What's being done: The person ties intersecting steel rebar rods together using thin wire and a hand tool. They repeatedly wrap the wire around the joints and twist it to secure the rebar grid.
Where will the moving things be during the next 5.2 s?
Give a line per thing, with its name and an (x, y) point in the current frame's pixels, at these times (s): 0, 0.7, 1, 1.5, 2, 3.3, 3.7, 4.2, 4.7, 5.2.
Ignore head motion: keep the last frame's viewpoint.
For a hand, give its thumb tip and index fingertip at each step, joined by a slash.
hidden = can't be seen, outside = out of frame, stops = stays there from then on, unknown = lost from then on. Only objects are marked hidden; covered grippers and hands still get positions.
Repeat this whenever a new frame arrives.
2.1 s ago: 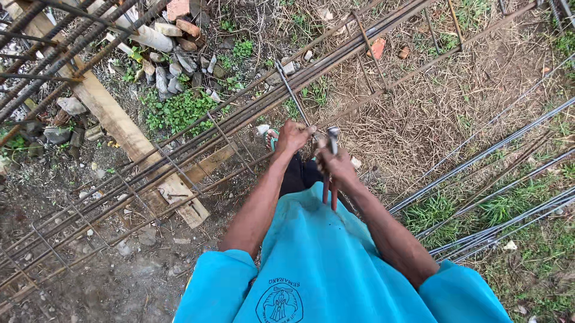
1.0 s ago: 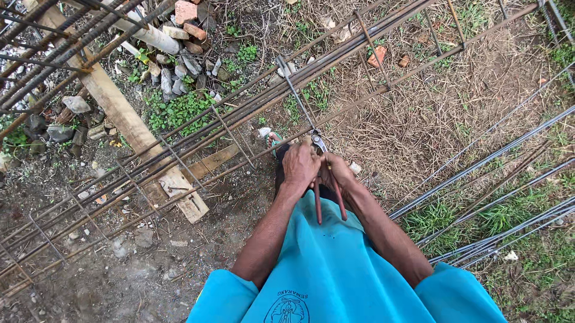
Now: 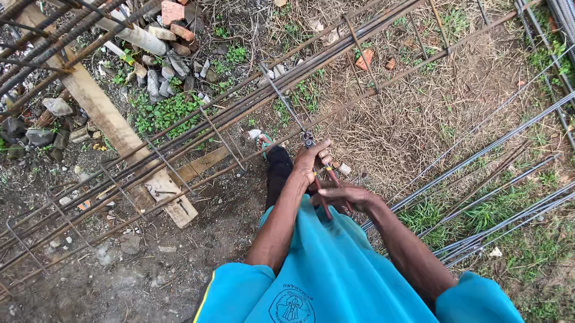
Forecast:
red-handled steel pincers: (322, 173) (325, 168) (350, 179) (370, 190) (419, 188) (328, 126) (339, 98) (343, 95) (337, 85) (326, 90)
left hand: (332, 141)/(331, 144) (331, 141)/(327, 144) (346, 142)/(353, 152) (365, 167)/(370, 164) (353, 158)/(361, 149) (250, 72)/(257, 69) (267, 61)/(270, 72) (270, 64)/(269, 74) (271, 68)/(272, 79) (251, 71)/(249, 67)
right hand: (317, 192)/(312, 189) (322, 189)/(326, 191) (337, 186)/(342, 185) (359, 178)/(356, 194) (444, 191)/(432, 152) (313, 127)/(312, 118) (324, 100)/(317, 93) (325, 100)/(315, 96) (314, 90)/(312, 88) (314, 100)/(311, 101)

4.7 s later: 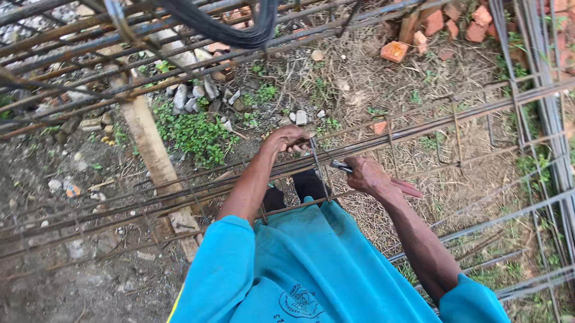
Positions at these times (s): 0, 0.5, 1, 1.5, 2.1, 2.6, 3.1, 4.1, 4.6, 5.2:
red-handled steel pincers: (370, 177) (361, 181) (319, 197) (317, 202) (311, 206) (302, 214) (303, 214) (359, 203) (334, 186) (353, 187)
left hand: (312, 137)/(309, 145) (299, 143)/(298, 138) (206, 188)/(183, 169) (198, 194)/(188, 194) (221, 220)/(216, 216) (239, 224)/(231, 212) (243, 227)/(235, 221) (305, 151)/(304, 153) (297, 140)/(297, 136) (313, 144)/(321, 125)
right hand: (349, 175)/(347, 171) (348, 186)/(345, 184) (307, 201)/(307, 191) (302, 203)/(307, 205) (295, 208)/(302, 206) (292, 210)/(292, 200) (293, 215)/(294, 205) (347, 201)/(346, 191) (322, 186)/(324, 188) (339, 183)/(341, 188)

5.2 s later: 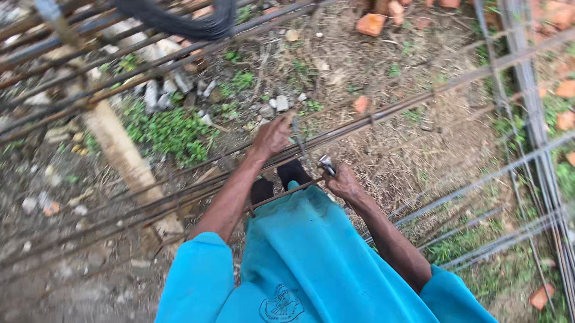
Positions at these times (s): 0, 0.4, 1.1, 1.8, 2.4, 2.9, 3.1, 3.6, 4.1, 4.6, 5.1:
red-handled steel pincers: (334, 174) (342, 177) (337, 154) (327, 145) (326, 153) (316, 185) (308, 185) (313, 185) (329, 183) (346, 162) (357, 151)
long rusty rebar cage with stirrups: (241, 178) (236, 183) (239, 178) (237, 176) (228, 184) (227, 181) (228, 183) (232, 183) (238, 174) (231, 178) (233, 176)
left hand: (289, 137)/(294, 115) (289, 133)/(293, 117) (300, 131)/(299, 114) (296, 127)/(299, 121) (53, 242)/(32, 253) (67, 226)/(43, 233) (66, 230)/(46, 231) (60, 228)/(48, 230) (74, 208)/(69, 211) (285, 134)/(290, 112) (285, 124)/(288, 115)
right hand: (320, 172)/(323, 177) (331, 177)/(329, 172) (325, 157)/(324, 142) (315, 151)/(318, 150) (313, 158)/(318, 155) (302, 190)/(306, 184) (296, 189)/(301, 188) (301, 189)/(305, 188) (314, 184)/(321, 188) (338, 167)/(333, 153) (347, 155)/(332, 145)

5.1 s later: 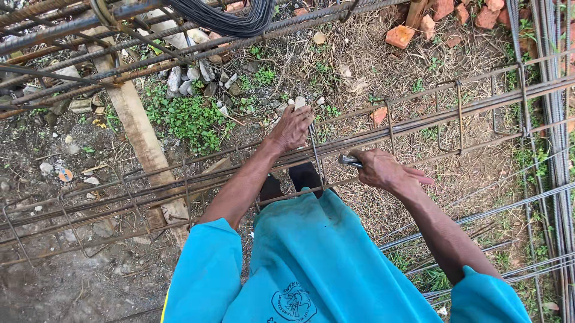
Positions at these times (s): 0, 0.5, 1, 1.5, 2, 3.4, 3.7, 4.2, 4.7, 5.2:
red-handled steel pincers: (377, 168) (373, 139) (356, 133) (343, 128) (337, 127) (334, 122) (335, 129) (335, 120) (369, 131) (370, 126)
left hand: (308, 128)/(312, 120) (309, 129)/(312, 118) (306, 119)/(306, 125) (304, 116)/(306, 119) (306, 116)/(308, 116) (292, 110)/(296, 109) (287, 111)/(291, 109) (291, 109)/(297, 111) (308, 121)/(313, 118) (311, 121)/(315, 120)
right hand: (366, 170)/(353, 157) (350, 146)/(341, 142) (342, 138)/(330, 131) (328, 130)/(326, 130) (327, 132)/(324, 133) (328, 128)/(328, 128) (326, 131)/(326, 130) (327, 126)/(328, 120) (352, 138)/(348, 129) (339, 132)/(346, 129)

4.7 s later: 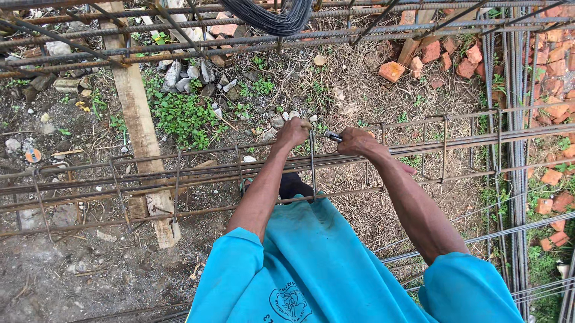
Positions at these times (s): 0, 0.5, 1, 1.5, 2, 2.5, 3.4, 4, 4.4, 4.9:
red-handled steel pincers: (362, 148) (363, 144) (361, 147) (349, 142) (346, 149) (337, 158) (332, 158) (323, 159) (324, 159) (328, 158)
right hand: (346, 152)/(343, 144) (334, 146)/(340, 144) (332, 146)/(343, 146) (336, 149)/(345, 149) (333, 149)/(336, 148) (322, 143)/(320, 142) (320, 145)/(316, 143) (310, 144)/(309, 142) (310, 141)/(309, 141) (313, 140)/(318, 150)

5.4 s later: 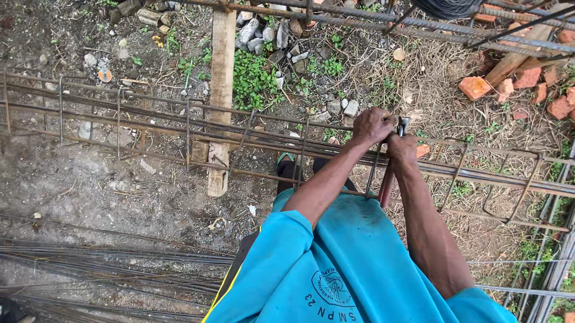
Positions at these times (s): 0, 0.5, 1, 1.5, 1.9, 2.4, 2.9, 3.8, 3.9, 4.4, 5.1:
short piece of thin tie wire: hidden hidden (382, 133) (385, 134) (388, 135) (388, 133) (388, 128) (388, 124) (389, 123) (389, 124) (383, 131)
left hand: (391, 116)/(387, 127) (390, 123)/(393, 118) (380, 121)/(380, 119) (373, 134)/(377, 133) (389, 133)/(390, 128) (393, 129)/(397, 123) (397, 119)/(392, 125) (399, 103)/(397, 109) (397, 104)/(397, 109) (398, 110)/(397, 117) (378, 121)/(381, 125)
right hand: (389, 139)/(389, 146) (384, 136)/(388, 144) (385, 134)/(384, 144) (384, 137)/(383, 143) (387, 138)/(385, 141) (387, 135)/(386, 141) (386, 134)/(385, 142) (385, 144)/(383, 145) (385, 141)/(383, 142) (380, 132)/(385, 143) (379, 138)/(390, 139)

